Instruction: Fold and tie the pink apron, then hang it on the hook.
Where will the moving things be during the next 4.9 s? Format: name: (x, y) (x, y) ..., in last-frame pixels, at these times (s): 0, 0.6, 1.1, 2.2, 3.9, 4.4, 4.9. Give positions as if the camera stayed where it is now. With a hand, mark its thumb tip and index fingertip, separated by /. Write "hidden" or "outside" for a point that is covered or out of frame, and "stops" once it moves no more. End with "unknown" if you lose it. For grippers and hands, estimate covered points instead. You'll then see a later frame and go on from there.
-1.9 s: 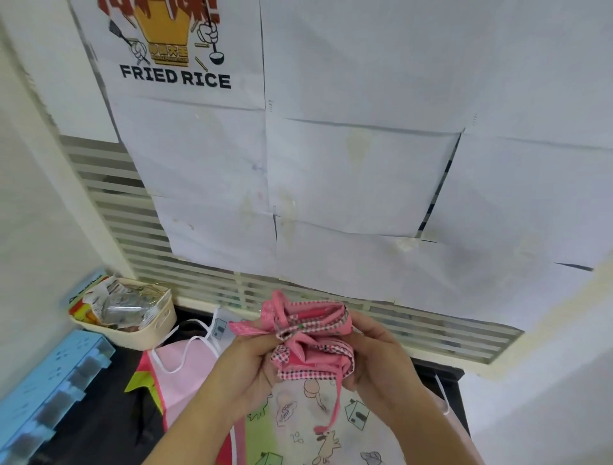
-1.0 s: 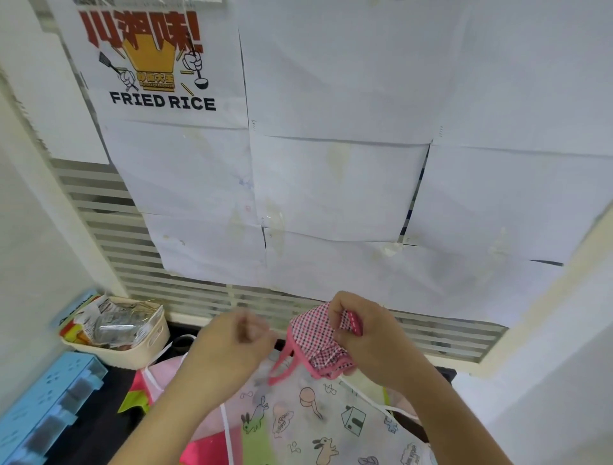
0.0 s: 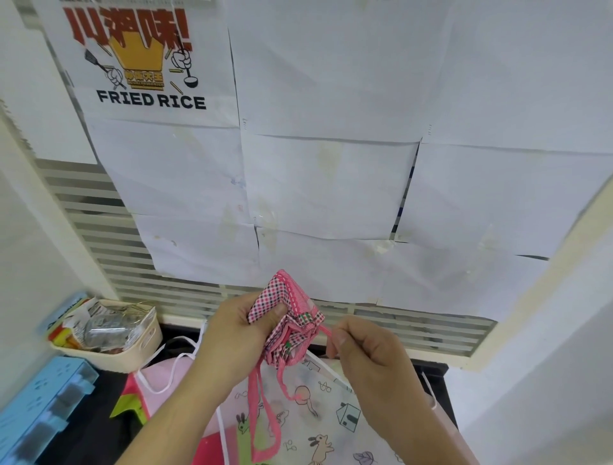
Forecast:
pink gingham apron: (287, 321) (286, 312) (283, 308) (287, 317) hidden (311, 361) (289, 332)
left hand: (280, 304)/(294, 310) (282, 297)/(299, 301) (303, 317)/(289, 324) (290, 303)/(295, 312) unknown
right hand: (338, 333)/(337, 362) (333, 353)/(328, 377) (326, 354)/(325, 379) (332, 336)/(343, 335) unknown

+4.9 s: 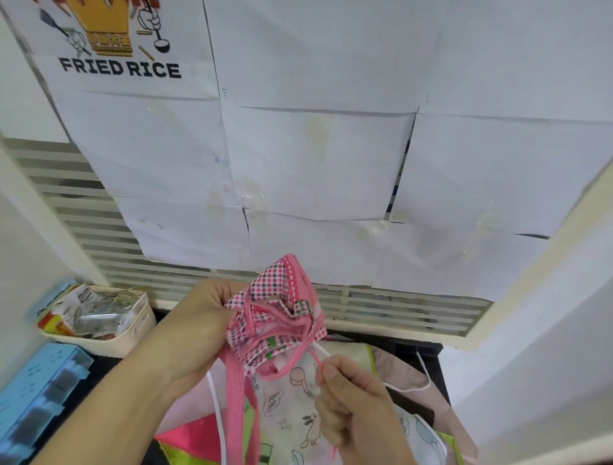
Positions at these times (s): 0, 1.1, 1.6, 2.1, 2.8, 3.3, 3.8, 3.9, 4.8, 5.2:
pink gingham apron: (275, 318) (318, 345) (322, 364) (315, 376) (325, 363) (328, 389) (335, 411) (339, 414) (321, 383) (329, 396)
left hand: (276, 318)/(281, 318) (325, 357)/(336, 325) (311, 317)/(335, 329) (323, 344)/(336, 344) (312, 322)/(318, 323) (333, 336)/(346, 334) (333, 354)/(348, 350) (346, 361)/(350, 351) (325, 326)/(334, 330) (334, 343)/(340, 349)
right hand: (321, 372)/(319, 386) (326, 331)/(331, 351) (340, 337)/(342, 359) (325, 350)/(328, 368) (332, 333)/(325, 342) (336, 337)/(337, 340) (337, 345)/(342, 341) (336, 346)/(345, 343) (332, 357)/(336, 364) (320, 360)/(334, 348)

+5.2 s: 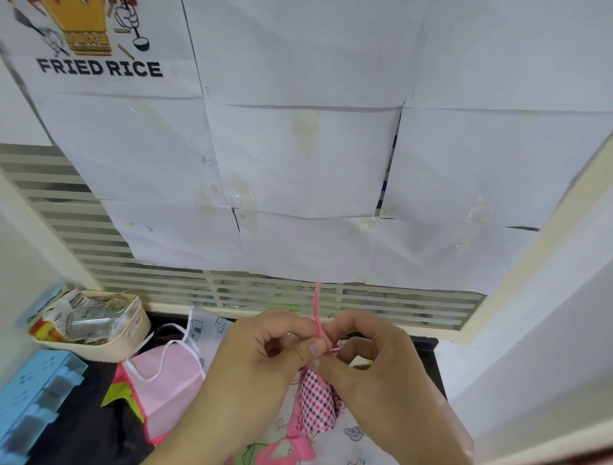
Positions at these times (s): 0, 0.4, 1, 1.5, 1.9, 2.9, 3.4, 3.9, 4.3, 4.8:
pink gingham apron: (316, 395) (310, 411) (308, 394) (308, 390) (318, 357) (337, 360) (333, 389) (328, 361) (320, 360) (333, 371)
left hand: (322, 341)/(327, 347) (332, 343)/(339, 347) (333, 334)/(333, 333) (335, 334)/(331, 332) (300, 321)/(301, 328) (287, 306)/(286, 325) (343, 336)/(343, 352) (312, 321)/(322, 321) (337, 321)/(333, 315) (346, 358)/(348, 329)
right hand: (308, 359)/(321, 347) (322, 350)/(319, 344) (311, 358)/(332, 366) (337, 345)/(343, 360) (356, 342)/(357, 361) (385, 339)/(394, 360) (348, 332)/(323, 331) (348, 336)/(352, 364) (331, 353)/(319, 333) (342, 346)/(344, 364)

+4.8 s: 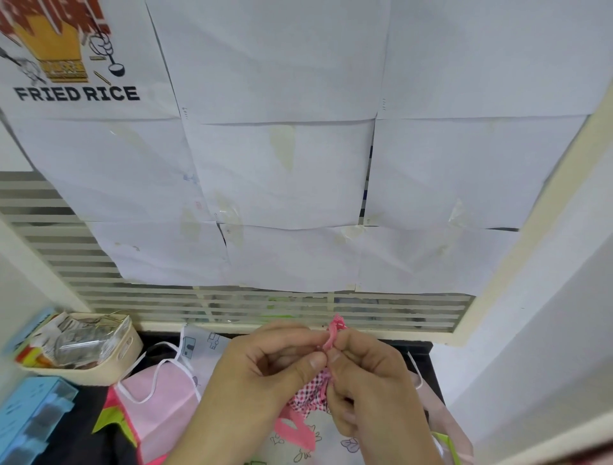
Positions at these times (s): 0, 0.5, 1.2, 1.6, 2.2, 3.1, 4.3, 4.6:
pink gingham apron: (314, 385) (304, 389) (302, 387) (314, 434) (326, 445) (308, 416) (324, 375) (323, 388)
left hand: (326, 371)/(328, 342) (314, 357)/(318, 356) (285, 340)/(296, 348) (320, 376)/(323, 382) (338, 387)/(339, 403) (317, 351)/(324, 362) (314, 368)/(326, 354) (303, 365)/(327, 349)
right hand: (325, 359)/(324, 378) (315, 362)/(309, 374) (330, 377)/(313, 373) (318, 385)/(327, 393) (327, 363)/(334, 375) (336, 366)/(323, 361) (328, 376)/(322, 368) (325, 377)/(329, 390)

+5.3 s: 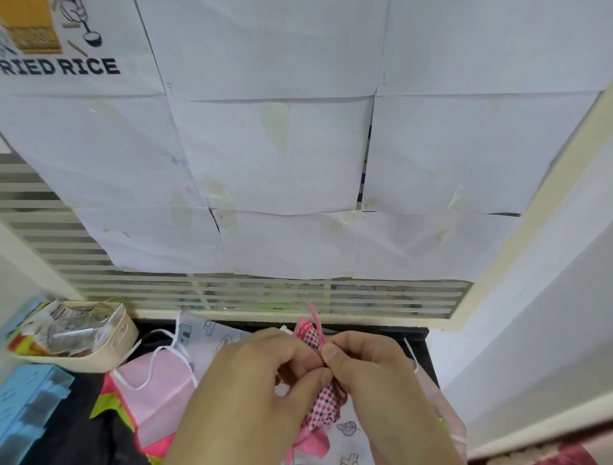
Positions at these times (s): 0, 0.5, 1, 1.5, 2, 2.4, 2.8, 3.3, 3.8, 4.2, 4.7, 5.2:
pink gingham apron: (322, 388) (321, 361) (325, 356) (330, 354) (314, 376) (296, 325) (270, 316) (243, 326) (198, 325) (236, 417) (258, 350) (365, 96)
left hand: (330, 381)/(322, 382) (321, 373)/(316, 383) (294, 363)/(297, 382) (300, 367)/(304, 376) (307, 347)/(320, 360) (280, 320)/(292, 324) (226, 323)/(254, 292) (186, 332)/(185, 329) (39, 349)/(96, 320) (149, 376)/(165, 320) (41, 257)/(41, 268) outside
right hand: (319, 348)/(305, 359) (319, 354)/(315, 369) (335, 354)/(342, 369) (345, 348)/(354, 366) (311, 370)/(311, 386) (341, 382)/(346, 347) (318, 380)/(326, 397) (352, 349)/(345, 379) (262, 355)/(233, 365) (105, 341)/(89, 367) (235, 277)/(249, 309) outside

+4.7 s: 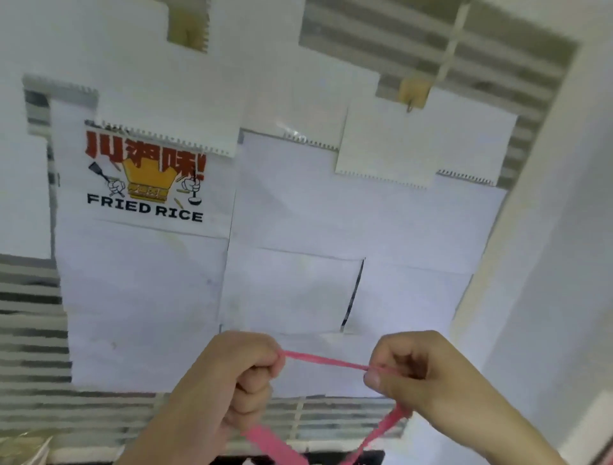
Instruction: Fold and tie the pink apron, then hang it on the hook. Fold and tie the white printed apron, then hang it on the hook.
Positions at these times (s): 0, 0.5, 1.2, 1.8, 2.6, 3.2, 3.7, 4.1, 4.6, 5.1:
pink gingham apron: (292, 456) (365, 256) (373, 261) stops
white printed apron: outside outside outside outside outside outside (280, 437) (272, 464) (313, 361) (264, 369)
left hand: (274, 365)/(263, 372) (399, 122)/(403, 141) (388, 180)/(384, 187) outside (217, 436)/(225, 440) (180, 363)/(197, 380) (151, 464)/outside (164, 377)/(167, 401) (202, 248)/(242, 235) (193, 244)/(222, 234)
right hand: (364, 379)/(385, 396) (441, 147)/(434, 152) (429, 179)/(428, 183) outside (380, 461)/(366, 413) (352, 436)/(337, 427) outside (438, 399)/(410, 388) (317, 369)/(354, 301) (252, 393)/(252, 409)

